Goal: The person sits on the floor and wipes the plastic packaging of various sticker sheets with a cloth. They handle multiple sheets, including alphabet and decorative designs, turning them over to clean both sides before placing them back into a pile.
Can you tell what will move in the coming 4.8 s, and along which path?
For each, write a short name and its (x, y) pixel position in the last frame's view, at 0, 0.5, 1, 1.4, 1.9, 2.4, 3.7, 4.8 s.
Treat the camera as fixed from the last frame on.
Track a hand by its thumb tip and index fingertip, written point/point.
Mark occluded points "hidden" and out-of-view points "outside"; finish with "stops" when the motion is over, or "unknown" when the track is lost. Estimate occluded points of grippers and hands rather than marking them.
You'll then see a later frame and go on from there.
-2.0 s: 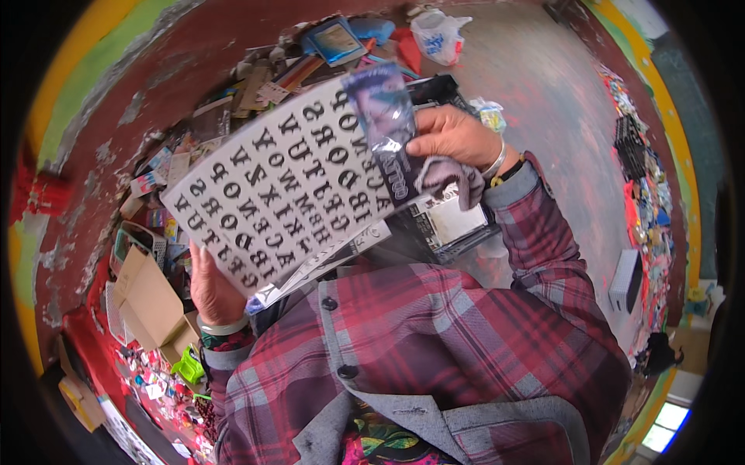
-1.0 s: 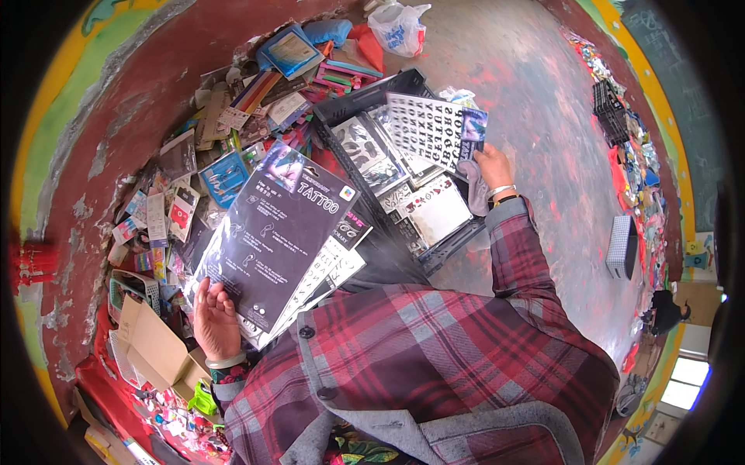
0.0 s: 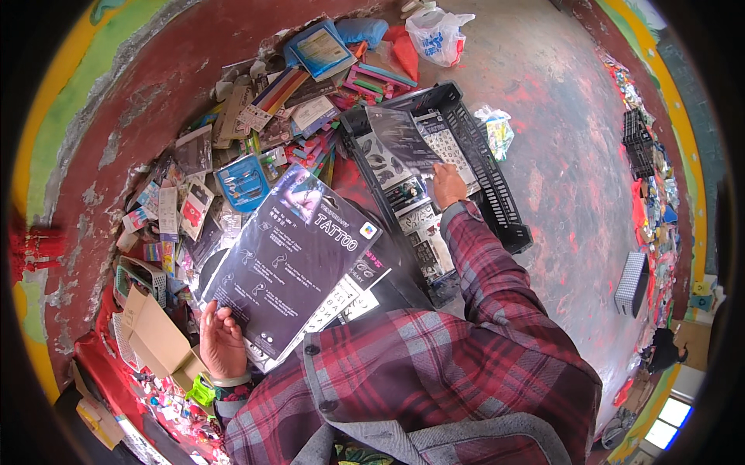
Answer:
bold alphabet tattoo sticker sheet: (405, 139) (434, 140) (399, 159) (392, 165) (342, 214) stops
cursive letter tattoo sticker sheet: (291, 260) (291, 260) (291, 260) (291, 260) (291, 260) (287, 259) (270, 300) (283, 270)
gray wiping cloth: (432, 193) (439, 207) (414, 212) (407, 215) (438, 203) (408, 217) (415, 254) (408, 249)
left hand: (208, 320)/(210, 300) (208, 320)/(210, 300) (206, 322)/(210, 303) (206, 322)/(210, 303) (179, 340)/(185, 321) (221, 328)/(224, 314) (201, 383)/(199, 378) (238, 342)/(211, 304)
right hand: (435, 173)/(434, 166) (452, 184)/(451, 182) (421, 189)/(414, 186) (399, 206)/(392, 208) (409, 171)/(401, 179) (362, 205)/(360, 202) (393, 241)/(386, 234) (379, 231)/(360, 227)

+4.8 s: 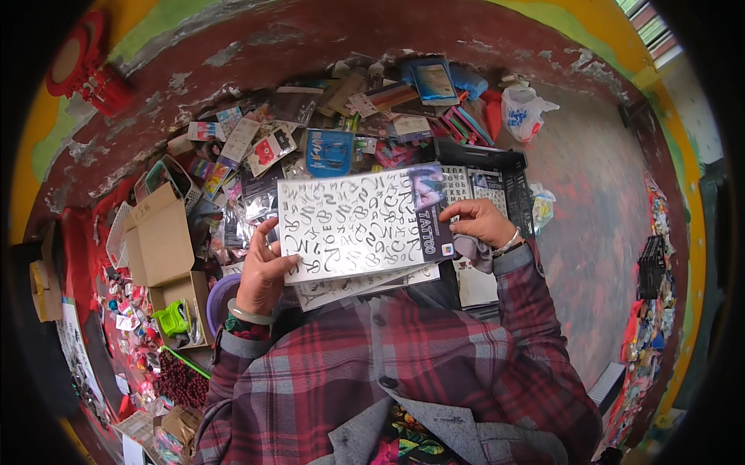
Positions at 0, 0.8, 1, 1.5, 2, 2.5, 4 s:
cursive letter tattoo sticker sheet: (363, 223) (360, 237) (359, 232) (356, 238) (354, 240) (356, 232) (353, 239)
gray wiping cloth: (471, 249) (436, 197) (299, 260) (347, 206) (374, 197) (309, 238) (394, 160)
left hand: (297, 261)/(280, 220) (302, 240)/(311, 229) (266, 221)/(310, 220) (293, 229)/(316, 222) (287, 229)/(313, 222) (276, 224)/(312, 222) (299, 238)/(309, 226)
right hand: (455, 226)/(442, 218) (442, 157)/(430, 150) (305, 259)/(294, 238) (343, 212)/(339, 186) (374, 207)/(383, 175) (320, 283)/(296, 256) (403, 191)/(393, 171)

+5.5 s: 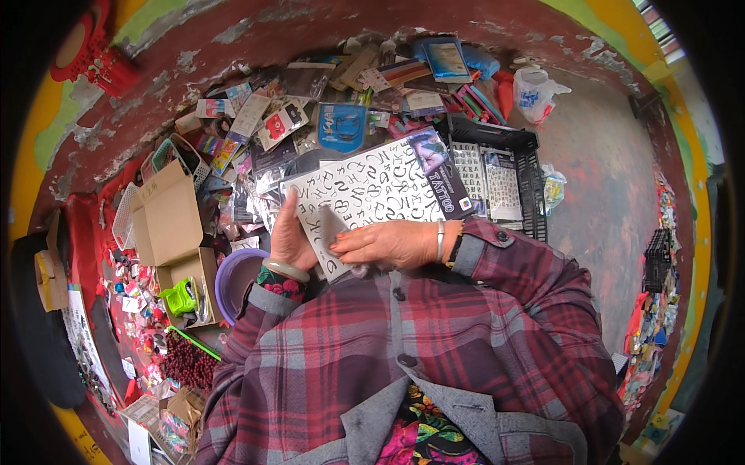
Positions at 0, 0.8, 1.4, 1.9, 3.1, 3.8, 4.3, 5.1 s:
cursive letter tattoo sticker sheet: (375, 199) (362, 204) (442, 84) (344, 164) (358, 174) (373, 171) (377, 178) (370, 191)
gray wiping cloth: (334, 230) (440, 232) (506, 198) (405, 236) (331, 125) (382, 101) (400, 108) (400, 103)
left hand: (294, 190)/(325, 185) (305, 210)/(333, 188) (206, 145)/(251, 112) (277, 120)/(318, 102) (301, 134)/(336, 107) (332, 150)/(347, 118) (326, 155)/(333, 112) (299, 147)/(354, 135)
right hand: (371, 266)/(343, 261) (438, 242)/(436, 195) (521, 123)/(512, 141) (412, 174)/(404, 185) (333, 102)/(330, 61) (349, 68)/(354, 65) (365, 60)/(382, 74) (416, 90)/(419, 73)

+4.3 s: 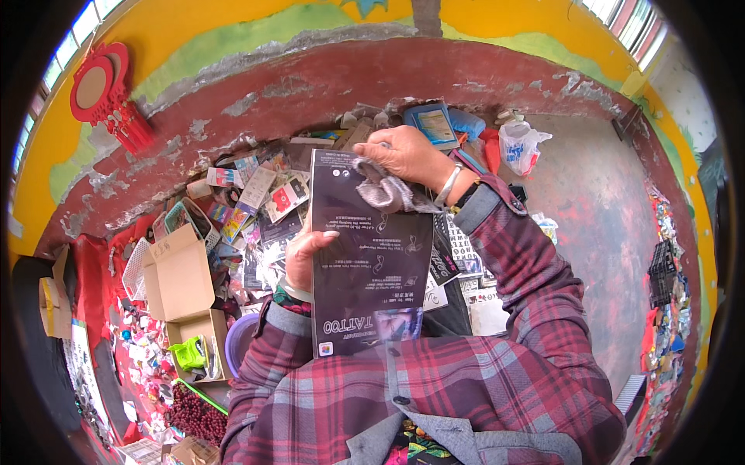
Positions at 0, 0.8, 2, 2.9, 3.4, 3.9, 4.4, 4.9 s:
cursive letter tattoo sticker sheet: (371, 252) (367, 263) (353, 262) (339, 269) (343, 267) (314, 262) (320, 247) (333, 229)
gray wiping cloth: (388, 189) (388, 185) (353, 234) (375, 261) (370, 213) (331, 293) (295, 306) (395, 208)
left hand: (327, 235)/(332, 196) (304, 227)/(351, 215) (320, 244)/(357, 229) (335, 249)/(369, 234) (336, 251)/(367, 234) (324, 240)/(349, 215) (315, 236)/(347, 213) (311, 228)/(346, 211)
right hand: (356, 150)/(372, 159) (401, 172)/(402, 156) (372, 259)/(347, 247) (396, 299)/(374, 291) (384, 224)/(363, 207) (363, 327)/(341, 323) (332, 339)/(309, 337) (405, 209)/(385, 203)

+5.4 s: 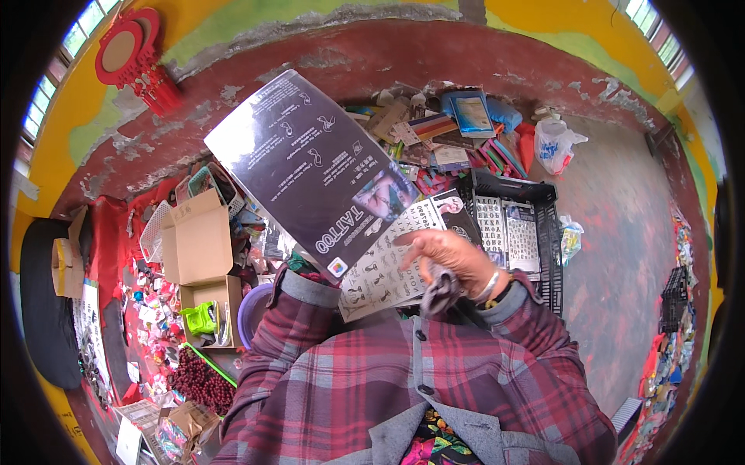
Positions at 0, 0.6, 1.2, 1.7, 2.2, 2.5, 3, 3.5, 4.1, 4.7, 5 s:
cursive letter tattoo sticker sheet: (311, 172) (401, 191) (417, 237) (428, 251) (435, 225) (445, 226) (570, 212) (543, 240) (527, 229) (521, 227) (521, 227)
cat and alphabet tattoo sticker sheet: (388, 260) (388, 260) (388, 260) (388, 260) (388, 260) (388, 260) (430, 255) (433, 247) (433, 247) (443, 236) (437, 238)
gray wiping cloth: (441, 293) (499, 249) (499, 253) (507, 267) (506, 258) (519, 260) (565, 280) (523, 288) (508, 267) (525, 269) (529, 263)
left hand: (322, 189)/(359, 179) (277, 185)/(294, 164) (340, 255)/(346, 230) (347, 264)/(354, 241) (344, 251)/(344, 244) (346, 245)/(348, 237) (353, 250)/(358, 244) (345, 249)/(351, 248) (337, 248)/(344, 249) (352, 241)/(359, 242) (339, 238)/(351, 239)
right hand: (419, 236)/(404, 245) (489, 213)/(485, 221) (498, 235)/(490, 222) (503, 241)/(497, 226) (505, 235)/(504, 238) (515, 233)/(519, 243) (577, 253)/(578, 251) (537, 276)/(536, 276) (522, 261)/(522, 264) (540, 256)/(536, 255) (520, 225)/(510, 231)

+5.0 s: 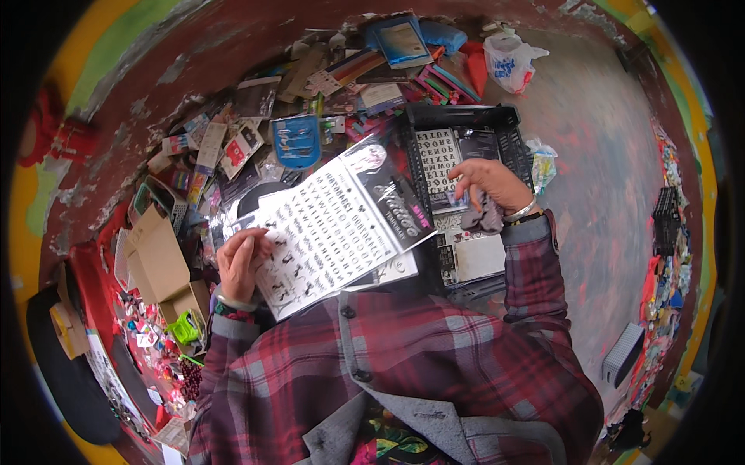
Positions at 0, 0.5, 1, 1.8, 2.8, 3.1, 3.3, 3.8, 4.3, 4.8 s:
cat and alphabet tattoo sticker sheet: (332, 228) (316, 238) (315, 236) (305, 250) (313, 243) (303, 250) (310, 240) (309, 241) (314, 240) (312, 233)
gray wiping cloth: (483, 215) (446, 227) (441, 234) (243, 251) (393, 173) (252, 214) (254, 281) (363, 211) (424, 152) (275, 235)
left hand: (247, 239)/(262, 234) (221, 247)/(222, 241) (240, 255)/(229, 238) (230, 241)/(258, 228) (244, 247)/(265, 229) (227, 240)/(255, 228) (227, 238)/(258, 240) (235, 238)/(261, 224) (231, 237)/(259, 223) (244, 246)/(265, 233)
right hand: (463, 170)/(454, 177) (414, 201)/(420, 196) (414, 208)/(420, 205) (267, 245)/(247, 221) (399, 165)/(392, 156) (286, 240)/(263, 227) (279, 309)/(251, 301) (377, 244)/(352, 229) (440, 166)/(428, 143) (295, 266)/(268, 252)

